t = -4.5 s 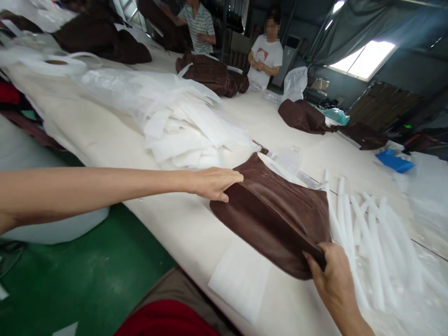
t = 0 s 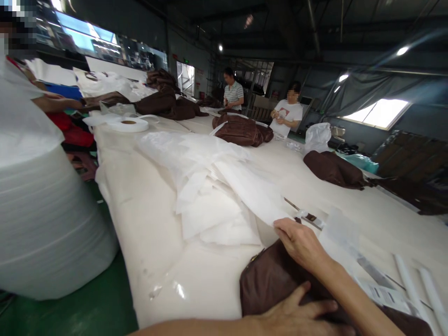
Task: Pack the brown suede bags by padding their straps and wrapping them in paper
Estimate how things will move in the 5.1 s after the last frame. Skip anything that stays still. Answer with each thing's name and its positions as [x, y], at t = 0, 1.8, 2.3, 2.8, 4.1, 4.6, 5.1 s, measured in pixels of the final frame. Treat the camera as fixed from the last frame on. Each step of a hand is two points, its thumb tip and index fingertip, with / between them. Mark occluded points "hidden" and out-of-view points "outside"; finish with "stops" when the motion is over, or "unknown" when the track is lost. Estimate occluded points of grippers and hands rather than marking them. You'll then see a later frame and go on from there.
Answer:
brown suede bag: [308, 294] outside outside outside [327, 296] [322, 291] [317, 287]
large white wrapping sheet: [251, 189] outside outside hidden outside outside outside
right hand: [280, 228]/[275, 233] outside/[390, 329] unknown

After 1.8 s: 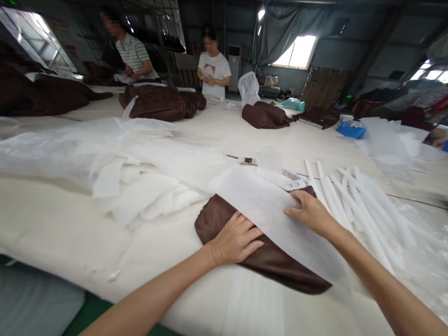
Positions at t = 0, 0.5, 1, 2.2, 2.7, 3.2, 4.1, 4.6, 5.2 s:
brown suede bag: [259, 241] [261, 228] [278, 232] [251, 205] [249, 204] [248, 204] [266, 216] [259, 215] [264, 224]
large white wrapping sheet: [280, 219] [279, 263] outside [293, 257] [295, 266] [295, 266] [281, 258] [277, 266] [255, 272]
white foam tube: hidden hidden hidden hidden [348, 197] [358, 197] hidden hidden hidden
left hand: [263, 248]/[268, 232] [250, 241]/[264, 232] [254, 234]/[258, 230] [242, 236]/[261, 227] unknown

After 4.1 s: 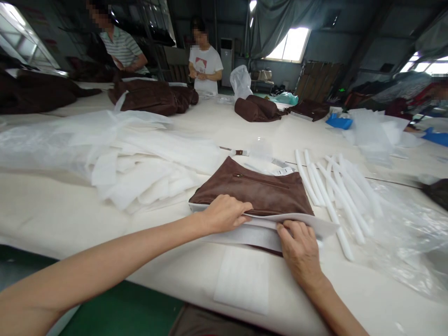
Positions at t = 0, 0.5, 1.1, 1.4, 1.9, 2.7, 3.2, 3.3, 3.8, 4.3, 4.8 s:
brown suede bag: [252, 196] [246, 195] [252, 204] [246, 201] [244, 203] [245, 202] [249, 201] [250, 202] [252, 202] [254, 202] [257, 204]
large white wrapping sheet: [265, 230] [260, 235] [243, 244] [253, 247] [266, 250] [287, 255] stops
white paper band: [242, 280] [242, 280] [242, 280] [242, 280] [258, 156] [261, 186] [256, 209] [256, 208] [257, 207] [255, 212] [254, 211]
left hand: [244, 217]/[247, 214] [243, 218]/[250, 217] [246, 220]/[257, 204] [243, 245]/[259, 219] [241, 228]/[257, 220] [245, 240]/[258, 219] [241, 231]/[241, 200] [242, 236]/[251, 213] [244, 239]/[257, 225] [244, 238]/[256, 225] [237, 230]/[252, 228]
right hand: [282, 228]/[277, 228] [280, 228]/[275, 201] [278, 249]/[262, 235] [275, 237]/[264, 225] [261, 148]/[261, 150] [270, 197]/[260, 191] [272, 219]/[253, 213] [271, 219]/[252, 213] [282, 318]/[258, 279] [264, 283]/[246, 273] [264, 231]/[260, 237]

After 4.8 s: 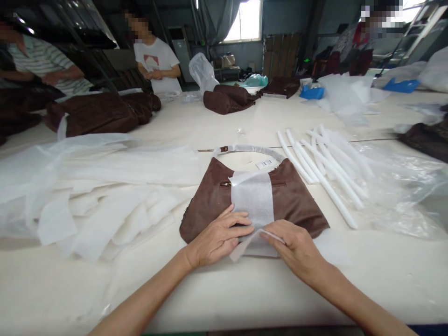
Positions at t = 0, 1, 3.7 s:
brown suede bag: [252, 205] [251, 204] [241, 199]
white paper band: [252, 210] [251, 210] [244, 202]
left hand: [238, 241]/[254, 232] [242, 217]/[230, 230] [261, 242]/[257, 210]
right hand: [266, 234]/[264, 241] [241, 257]/[245, 223] outside

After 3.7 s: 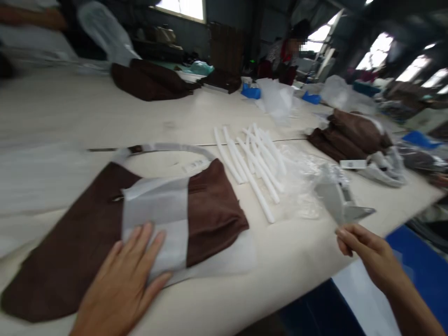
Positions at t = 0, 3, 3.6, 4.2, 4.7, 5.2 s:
brown suede bag: [137, 229] [133, 233] [153, 240] [151, 241] [142, 245] [144, 236]
large white wrapping sheet: [221, 263] [221, 263] [221, 263] [221, 263] [213, 273] [217, 269]
white paper band: [157, 224] [156, 228] [152, 251] [159, 248] [146, 247] [154, 237]
piece of clear tape: hidden [362, 248] [130, 260] [151, 239] [133, 238] [141, 234]
left hand: [167, 280]/[162, 238] [167, 278]/[157, 239] [165, 280]/[151, 249] [165, 282]/[153, 251] [38, 303]/[14, 271] [42, 290]/[27, 258]
right hand: [336, 233]/[339, 245] [357, 234]/[358, 240] [135, 258]/[146, 259] [144, 225]/[151, 209] [225, 194]/[229, 193] [222, 187]/[227, 187]

